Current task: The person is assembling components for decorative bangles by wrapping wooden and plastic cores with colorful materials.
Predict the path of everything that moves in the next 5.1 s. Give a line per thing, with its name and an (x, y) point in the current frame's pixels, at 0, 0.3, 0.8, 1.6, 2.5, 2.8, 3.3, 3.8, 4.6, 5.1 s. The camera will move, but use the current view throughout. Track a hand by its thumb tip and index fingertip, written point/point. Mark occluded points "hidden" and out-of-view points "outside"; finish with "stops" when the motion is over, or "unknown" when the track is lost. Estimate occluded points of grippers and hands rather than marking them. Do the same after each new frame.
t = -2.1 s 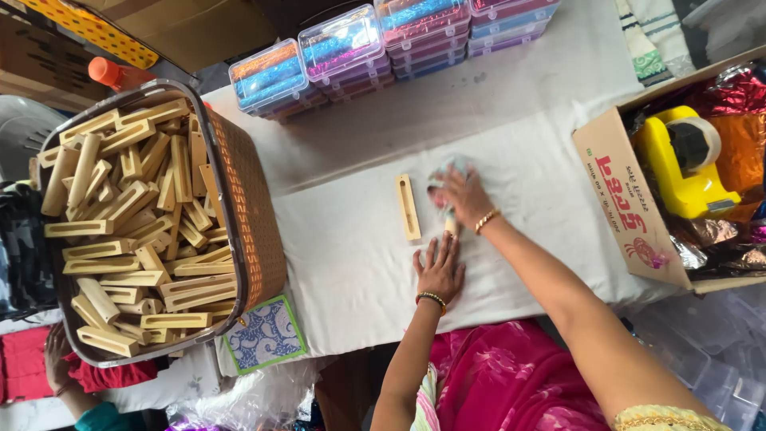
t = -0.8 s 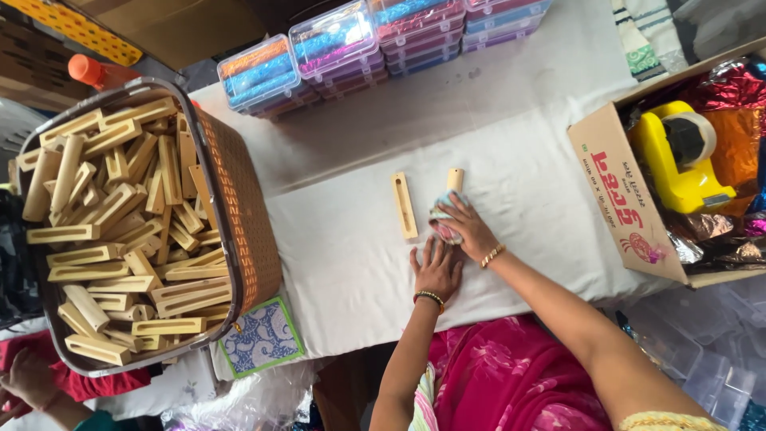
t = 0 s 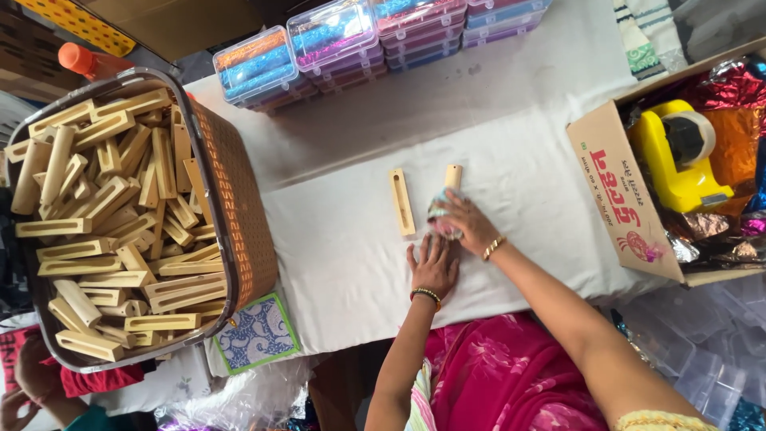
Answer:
crumpled multicolored cloth: (443, 214) (440, 184) (442, 167) (441, 207) (450, 177) (445, 208) (459, 228) (461, 216) (403, 236) (397, 200)
slotted half-round wooden piece: (451, 192) (445, 211) (448, 203) (449, 189) (452, 208) (452, 188) (459, 200) stops
slotted half-round wooden piece: (402, 201) (402, 201) (402, 201) (402, 201) (402, 201) (402, 201) (406, 210) (397, 220) (397, 215) (397, 232)
left hand: (456, 262)/(448, 236) (454, 260)/(445, 233) (455, 261)/(447, 231) (456, 262)/(447, 234) (460, 263)/(452, 233) (459, 262)/(450, 233) (438, 240)/(415, 222) (406, 248)/(396, 238) (436, 268)/(424, 250) (434, 266)/(418, 242)
right hand: (449, 226)/(437, 220) (443, 204)/(431, 198) (446, 186)/(436, 172) (450, 218)/(437, 214) (449, 195)/(439, 184) (453, 220)/(440, 211) (463, 240)/(450, 228) (467, 223)/(453, 212) (410, 245)/(398, 245) (410, 213)/(393, 207)

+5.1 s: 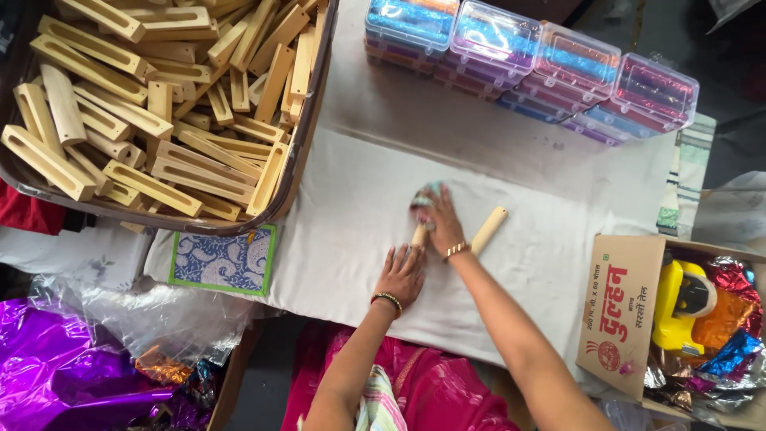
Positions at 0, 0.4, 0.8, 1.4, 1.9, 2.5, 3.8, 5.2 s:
crumpled multicolored cloth: (425, 202) (427, 203) (423, 236) (422, 236) (437, 208) (470, 256) (407, 256) (428, 222)
slotted half-round wooden piece: (423, 229) (425, 228) (436, 214) (436, 213) (428, 228) (426, 226) (421, 231) (417, 245)
left hand: (422, 277)/(422, 248) (424, 277)/(423, 248) (422, 283)/(418, 260) (421, 281)/(421, 260) (423, 265)/(420, 244) (412, 251)/(410, 239) (396, 264)/(395, 251) (402, 268)/(395, 253)
right hand: (427, 220)/(417, 206) (425, 217)/(417, 207) (422, 247)/(415, 235) (419, 249)/(412, 234) (433, 225)/(431, 205) (472, 264)/(473, 246) (404, 271)/(403, 257) (419, 232)/(423, 212)

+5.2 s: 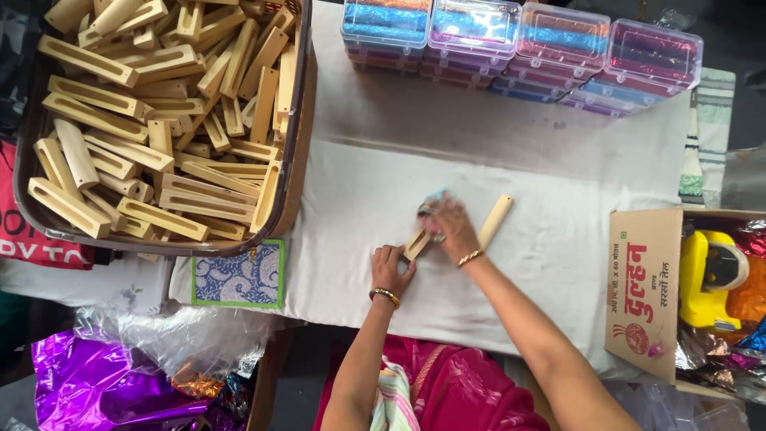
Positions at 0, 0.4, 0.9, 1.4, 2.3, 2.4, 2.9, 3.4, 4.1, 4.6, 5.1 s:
crumpled multicolored cloth: (433, 213) (431, 215) (414, 239) (410, 246) (449, 217) (440, 223) (450, 213) (444, 232) (436, 233) (447, 221) (447, 220)
right hand: (425, 224)/(427, 203) (429, 229)/(425, 216) (412, 247)/(408, 236) (407, 256)/(403, 244) (442, 224)/(442, 210) (436, 232)/(438, 222) (449, 223)/(446, 205) (443, 241)/(442, 227) (435, 243)/(434, 230) (443, 232)/(443, 218) (449, 231)/(444, 217)

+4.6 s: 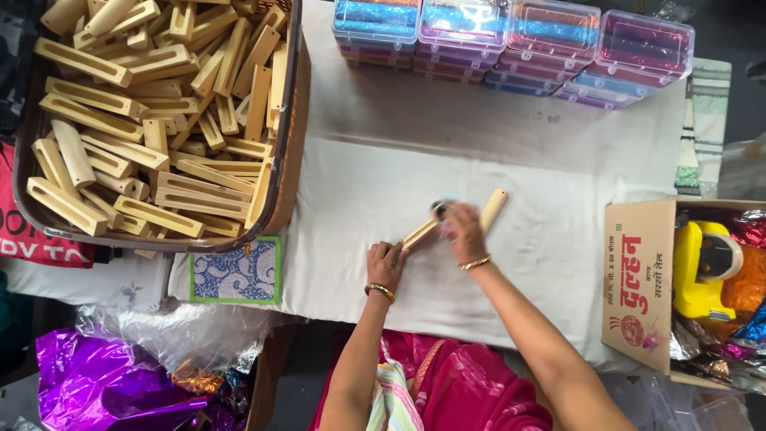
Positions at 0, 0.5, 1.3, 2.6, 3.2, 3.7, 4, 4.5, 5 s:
crumpled multicolored cloth: (445, 215) (446, 215) (415, 231) (416, 214) (419, 225) (425, 225) (404, 241) (396, 233) (444, 214)
slotted half-round wooden piece: (425, 230) (423, 234) (399, 233) (402, 227) (412, 226) (411, 229) (420, 221) (420, 222) (418, 232)
left hand: (406, 251)/(402, 243) (405, 252)/(404, 245) (389, 240)/(379, 220) (388, 241)/(388, 227) (392, 241)/(392, 231) (393, 242)/(392, 233) (388, 242)/(391, 233) (384, 241)/(386, 236) (394, 244)/(393, 238)
right hand: (441, 227)/(441, 213) (448, 226)/(442, 212) (418, 242)/(417, 220) (420, 219)/(416, 209) (420, 231)/(415, 222) (424, 231)/(423, 220) (408, 249)/(403, 237) (399, 241)/(390, 225) (448, 213)/(437, 207)

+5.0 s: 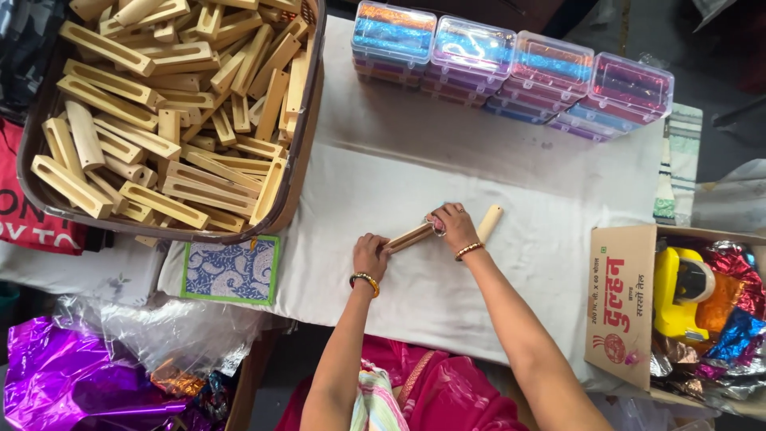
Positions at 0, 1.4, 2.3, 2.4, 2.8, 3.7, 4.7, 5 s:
crumpled multicolored cloth: (437, 223) (437, 219) (466, 232) (506, 239) (518, 254) (439, 251) (427, 246) (459, 229)
slotted half-round wooden piece: (485, 229) (485, 229) (485, 229) (485, 229) (486, 235) (455, 243) (455, 244) (444, 251)
left hand: (387, 249)/(387, 243) (388, 247)/(386, 229) (395, 254)/(393, 230) (427, 259)/(431, 240) (468, 262)/(467, 244) (420, 264)/(422, 250) stops
right hand: (440, 222)/(430, 215) (436, 224)/(436, 217) (467, 237)/(466, 225) (503, 244)/(506, 232) (489, 262)/(512, 245) (433, 262)/(429, 253) (425, 263)/(415, 248) (465, 244)/(451, 234)

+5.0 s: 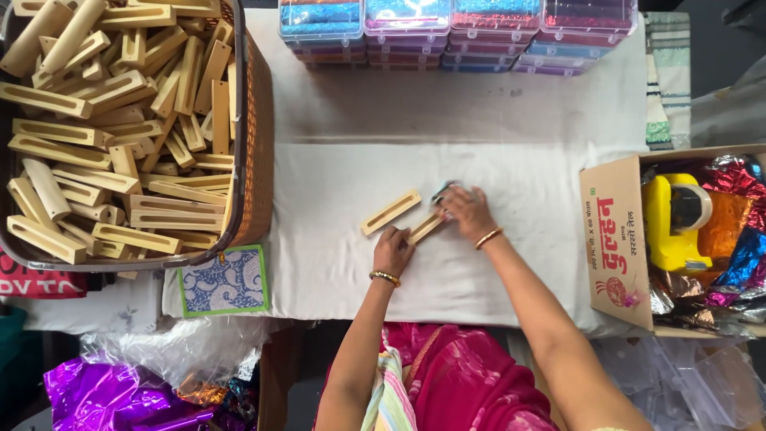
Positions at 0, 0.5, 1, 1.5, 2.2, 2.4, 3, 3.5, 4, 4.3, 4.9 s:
crumpled multicolored cloth: (445, 198) (452, 198) (406, 202) (448, 216) (501, 192) stops
slotted half-round wooden piece: (427, 225) (434, 217) (403, 205) (384, 228) (390, 209) (389, 210) (389, 209) (411, 203) (413, 207) (414, 196) (418, 165)
left hand: (413, 245)/(409, 230) (416, 238)/(415, 223) (403, 211)/(399, 187) (353, 231)/(347, 223) (371, 221)/(364, 214) (370, 221)/(365, 215) (377, 227)/(366, 217) (390, 219)/(389, 205) (392, 221)/(389, 205) (391, 209)/(390, 195) (394, 183)/(395, 166)
right hand: (455, 212)/(438, 204) (466, 209)/(449, 193) (412, 217)/(413, 201) (453, 224)/(447, 219) (416, 204)/(403, 190) (411, 207)/(397, 187) (415, 209)/(402, 190) (437, 209)/(433, 196) (438, 211)/(433, 195) (439, 203)/(434, 186) (444, 175)/(440, 157)

